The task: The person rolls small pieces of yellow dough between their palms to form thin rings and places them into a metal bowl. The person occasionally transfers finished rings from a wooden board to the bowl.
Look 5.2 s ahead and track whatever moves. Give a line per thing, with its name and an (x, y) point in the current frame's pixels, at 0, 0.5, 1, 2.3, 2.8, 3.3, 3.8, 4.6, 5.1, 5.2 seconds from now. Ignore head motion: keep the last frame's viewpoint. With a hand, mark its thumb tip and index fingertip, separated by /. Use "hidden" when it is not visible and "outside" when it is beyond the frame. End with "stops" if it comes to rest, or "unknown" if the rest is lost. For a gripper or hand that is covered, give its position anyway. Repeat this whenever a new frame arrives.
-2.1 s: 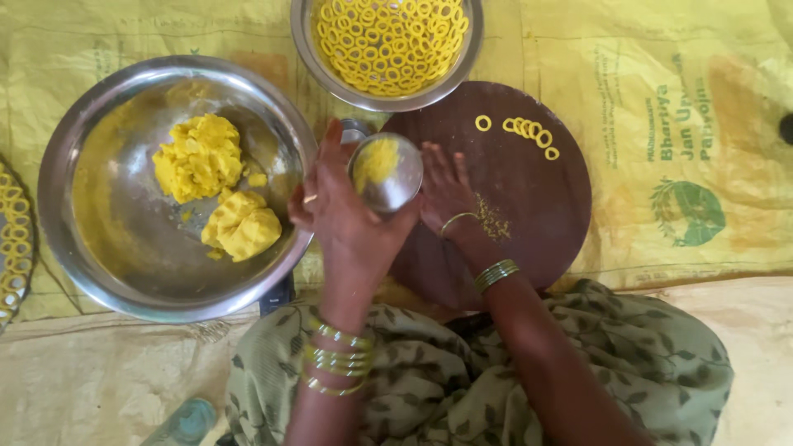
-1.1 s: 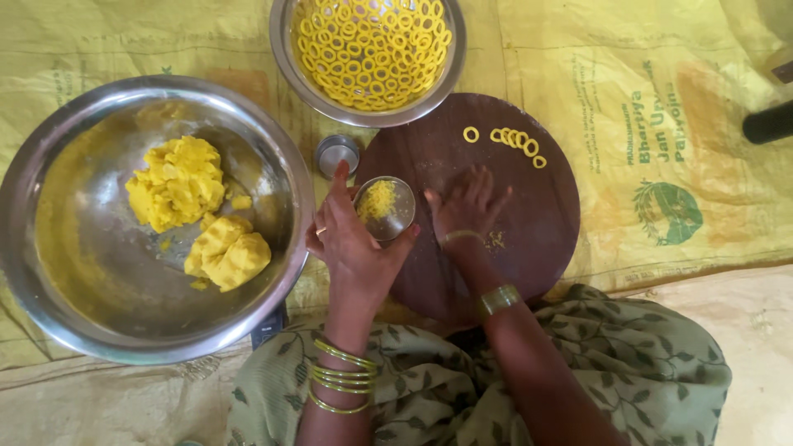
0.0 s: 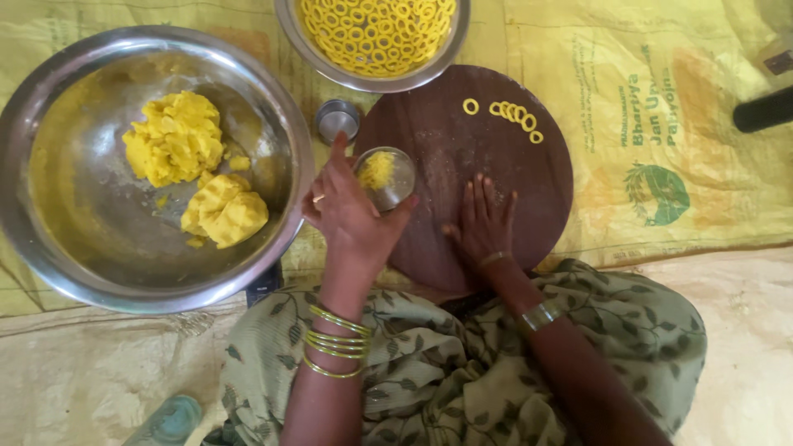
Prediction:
small steel cup with yellow crumbs: (384, 177) (387, 181) (427, 199) (430, 204) (437, 210) (422, 190) (416, 162) (424, 172) (431, 201) (437, 212)
yellow dough crumbs: (483, 198) (488, 191) (488, 192) (486, 192) (471, 184) (480, 180) (480, 180) hidden hidden hidden
left hand: (415, 205)/(341, 136) (416, 207)/(344, 140) (451, 222)/(394, 152) (438, 228)/(417, 161) (427, 222)/(428, 156) (436, 214)/(395, 145) (447, 186)/(366, 126) (450, 197)/(383, 123) (449, 220)/(399, 146) (448, 232)/(412, 153)
right hand: (438, 232)/(464, 191) (429, 247)/(443, 198) (460, 229)/(501, 198) (486, 226)/(477, 215) (463, 207)/(450, 197) (479, 223)/(504, 193) (409, 228)/(427, 184) (476, 214)/(471, 202) (495, 223)/(492, 221) (501, 214)/(498, 210)

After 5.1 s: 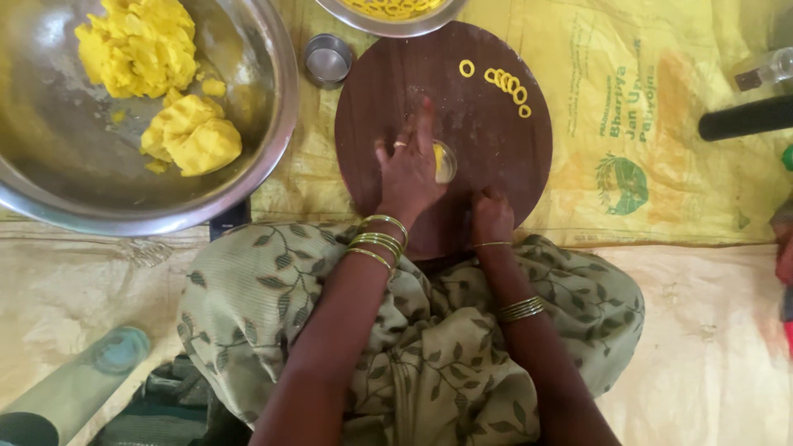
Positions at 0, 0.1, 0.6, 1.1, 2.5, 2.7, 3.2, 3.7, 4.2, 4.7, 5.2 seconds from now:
small steel cup with yellow crumbs: (439, 162) (441, 174) (437, 180) (437, 167) (373, 105) stops
steel bowl of dough rings: (392, 11) (392, 11) (392, 11) (392, 11) (392, 11) (392, 11) (392, 11) (392, 11) (392, 11) outside outside
left hand: (447, 186)/(422, 102) (443, 197)/(432, 113) (425, 188)/(439, 125) (422, 182)/(438, 110) (483, 120)/(475, 109) (482, 178)/(442, 136) (463, 217)/(463, 183) (511, 258)/(508, 231) (499, 256)/(492, 237) (402, 34)/(401, 38) outside
right hand: (479, 202)/(476, 199) (486, 195)/(483, 191) (460, 182)/(454, 174) (455, 177)/(461, 155) (571, 167)/(519, 134) (468, 213)/(472, 165) (450, 238)/(457, 186) (423, 224)/(439, 177) (425, 220)/(444, 171) (422, 233)/(441, 181) (425, 220)/(441, 175)

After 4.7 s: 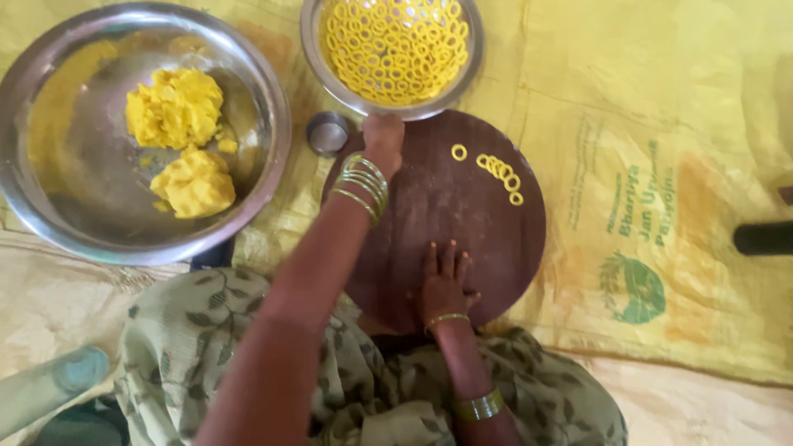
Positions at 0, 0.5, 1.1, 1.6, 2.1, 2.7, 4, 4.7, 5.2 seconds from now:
steel bowl of dough rings: (393, 43) (398, 26) (440, 108) (426, 269) (416, 236) (372, 173) (366, 190) (374, 171) (373, 179)
yellow dough ring: (515, 198) (515, 198) (515, 198) (515, 198) (515, 198) (515, 198) (515, 198) (519, 186) (486, 202)
left hand: (402, 109)/(403, 112) (392, 74)/(380, 76) (358, 138)/(341, 131) (358, 245)/(355, 229) (376, 202)/(381, 181) (392, 179)/(374, 157) (384, 173)/(381, 182) stops
right hand: (408, 296)/(431, 245) (413, 282)/(433, 239) (446, 277)/(454, 253) (529, 265)/(531, 257) (522, 185)/(526, 176) (468, 137)/(465, 141) (532, 183)/(525, 181) (520, 189)/(524, 184) (497, 199)/(493, 192)

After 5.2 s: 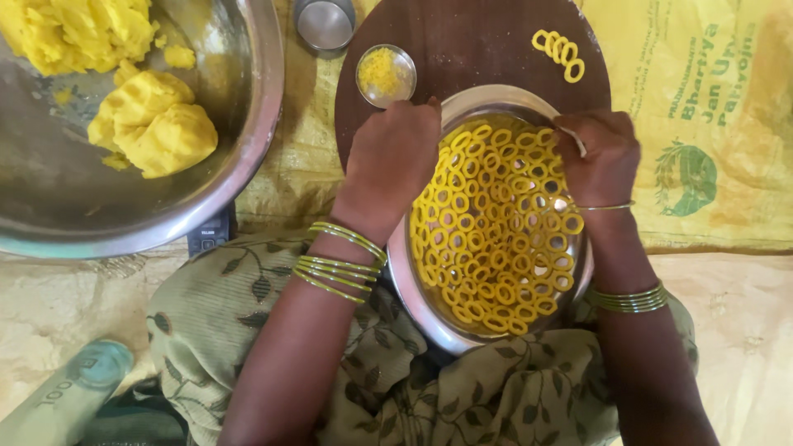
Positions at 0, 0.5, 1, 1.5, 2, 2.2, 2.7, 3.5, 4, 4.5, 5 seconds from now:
steel bowl of dough rings: (491, 219) (494, 216) (497, 226) (489, 221) (482, 218) (482, 218) (487, 215) (494, 210) (504, 232) (504, 231) (502, 225)
yellow dough ring: (574, 71) (570, 77) (545, 128) (520, 128) (516, 130) (515, 124) (514, 119) (517, 114) hidden hidden hidden
yellow dough ring: (567, 55) (567, 55) (567, 55) (567, 55) (567, 55) (567, 55) (567, 55) (581, 67) (511, 126) hidden hidden
yellow dough ring: (559, 50) (559, 50) (559, 50) (559, 50) (559, 50) (559, 50) (559, 50) (559, 50) (559, 50) (559, 50) (573, 63)
left hand: (437, 115)/(423, 126) (433, 119)/(425, 122) (435, 122)/(425, 132) (431, 120)/(423, 130) (431, 116)/(420, 130) (431, 119)/(421, 131) (430, 118)/(420, 129) (430, 111)/(423, 120) (432, 135)/(431, 128) (435, 131)/(432, 125) (434, 128)/(432, 118)
right hand: (564, 133)/(564, 126) (575, 83)/(586, 66) (557, 127)/(563, 118) (530, 129)/(532, 123) (529, 127)/(531, 127) (527, 124)/(531, 124) (575, 90)/(573, 89) (592, 75)/(596, 66) (514, 128)/(521, 125) (603, 67)/(608, 55) (584, 64)/(594, 51)

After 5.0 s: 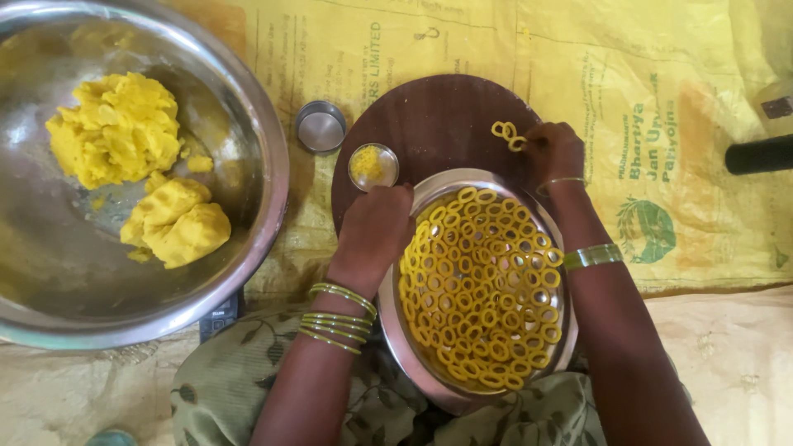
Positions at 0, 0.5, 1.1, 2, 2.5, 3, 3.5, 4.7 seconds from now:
steel bowl of dough rings: (478, 289) (479, 290) (473, 282) (476, 277) (476, 276) (473, 273) (471, 277) (466, 270)
yellow dough ring: (517, 144) (457, 199) hidden hidden hidden hidden hidden hidden
yellow dough ring: (508, 131) (508, 131) (508, 131) (475, 186) (431, 202) hidden hidden hidden
yellow dough ring: (498, 129) (498, 129) (498, 129) (498, 129) (498, 129) (498, 129) (500, 116) (399, 212)
left hand: (405, 212)/(402, 203) (405, 211)/(403, 204) (404, 205)/(404, 203) (404, 198)/(403, 194) (407, 194)/(404, 187) (405, 189)/(407, 186) (404, 194)/(405, 192) (403, 187)/(405, 182)
right hand: (525, 143)/(531, 133) (461, 202)/(461, 195) (524, 139)/(519, 133) (479, 194)/(481, 184) (439, 206)/(431, 199) (484, 166)/(476, 163) (511, 113)/(505, 107) (420, 211)/(412, 207)

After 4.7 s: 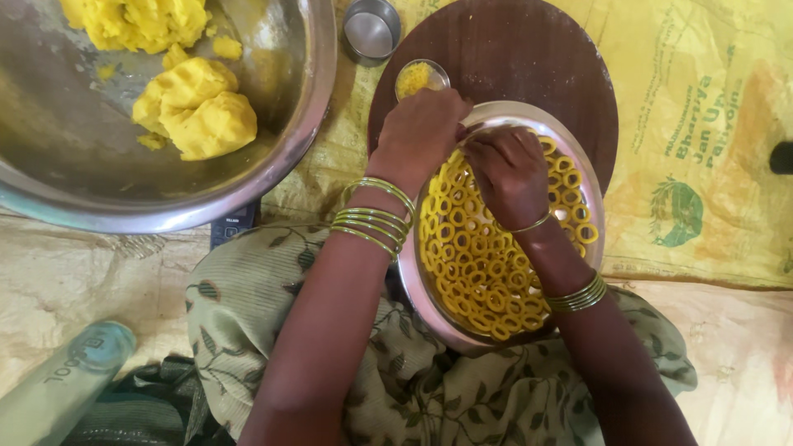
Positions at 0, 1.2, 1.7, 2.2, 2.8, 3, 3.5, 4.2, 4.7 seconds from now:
steel bowl of dough rings: (503, 228) (494, 258) (518, 238) (554, 129) outside outside outside (542, 10) hidden
left hand: (460, 126)/(462, 121) (409, 195)/(391, 173) (423, 196)/(414, 182) (413, 157)/(427, 144) outside outside outside (532, 238)/(532, 225) (553, 265)/(558, 257)
right hand: (475, 155)/(470, 148) (597, 247)/(581, 238) (608, 226)/(602, 221) (556, 232)/(547, 216) (465, 253)/(480, 209) (464, 250)/(481, 208) (462, 249)/(478, 208) (665, 258)/(600, 198) (655, 239)/(603, 179)

